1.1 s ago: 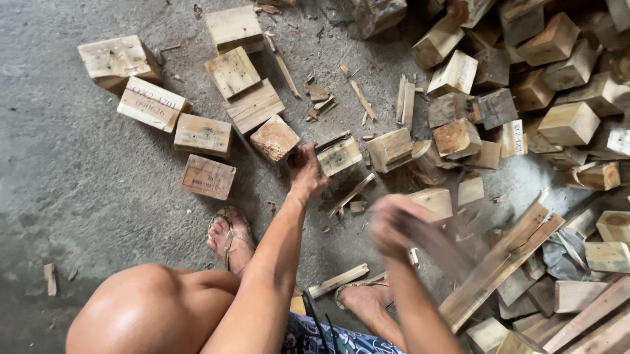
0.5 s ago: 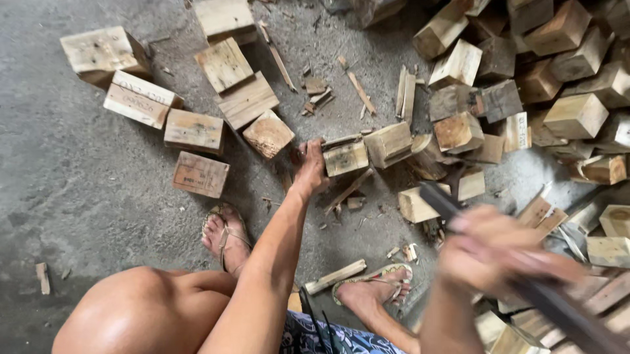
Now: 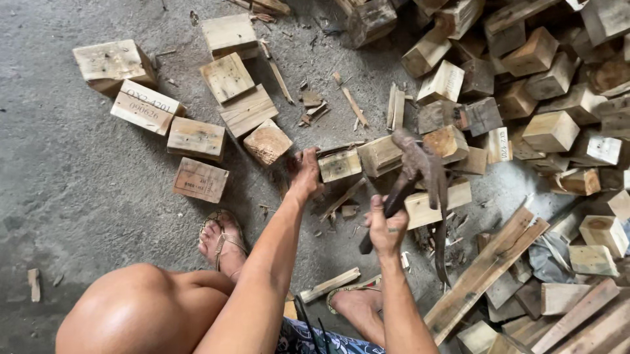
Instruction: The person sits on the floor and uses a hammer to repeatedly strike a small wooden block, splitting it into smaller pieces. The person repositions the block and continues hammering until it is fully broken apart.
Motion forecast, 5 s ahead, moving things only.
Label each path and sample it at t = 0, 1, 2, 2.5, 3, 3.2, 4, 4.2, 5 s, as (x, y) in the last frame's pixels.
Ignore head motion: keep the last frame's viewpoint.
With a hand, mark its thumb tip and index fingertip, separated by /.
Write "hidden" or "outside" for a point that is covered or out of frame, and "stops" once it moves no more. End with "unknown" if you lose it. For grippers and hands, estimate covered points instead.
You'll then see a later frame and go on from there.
claw hammer: (405, 185) (364, 233) (394, 213) (461, 253) (563, 273) (380, 197) (382, 197) (480, 231) (371, 227)
pale wooden block with dark nail stains: (339, 164) (320, 155) (332, 169) (333, 165) (336, 164) (336, 165) (345, 168) (336, 165) (338, 172)
left hand: (323, 187)/(318, 148) (298, 155)/(301, 171) (313, 180)/(328, 141) (325, 190)/(313, 148) (323, 187)/(315, 147) (317, 185)/(312, 151) (326, 189)/(320, 155) (326, 191)/(314, 157) (321, 185)/(322, 151)
right hand: (375, 202)/(376, 209) (345, 237)/(349, 244) (369, 225)/(370, 228) (409, 199)/(405, 200) (527, 248)/(515, 245) (355, 200)/(359, 206) (364, 206)/(366, 213) (420, 219)/(430, 216) (349, 226)/(353, 230)

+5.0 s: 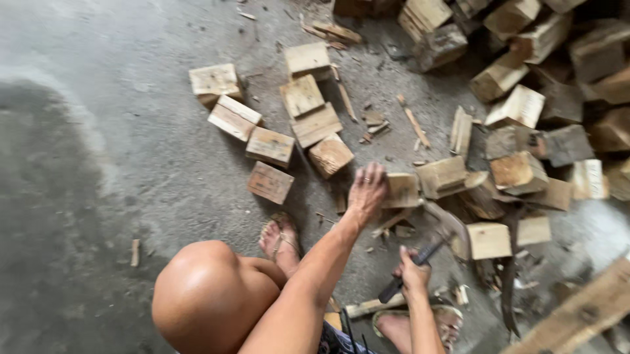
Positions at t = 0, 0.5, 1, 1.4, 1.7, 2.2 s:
claw hammer: (428, 252) (419, 260) (413, 264) (408, 269) (400, 276) (396, 274)
pale wooden block with dark nail stains: (398, 190) (350, 184) (356, 154) (264, 89) (266, 106) (266, 106)
left hand: (378, 203)/(383, 170) (323, 183)/(339, 164) (330, 174)/(327, 129) (277, 104)/(223, 103) (385, 157)/(375, 125) (425, 201)/(432, 172)
right hand: (403, 248)/(408, 253) (397, 253)/(398, 260) (391, 256)/(395, 263) (387, 258)/(390, 265) (385, 261)/(385, 267) (476, 225)/(488, 231)

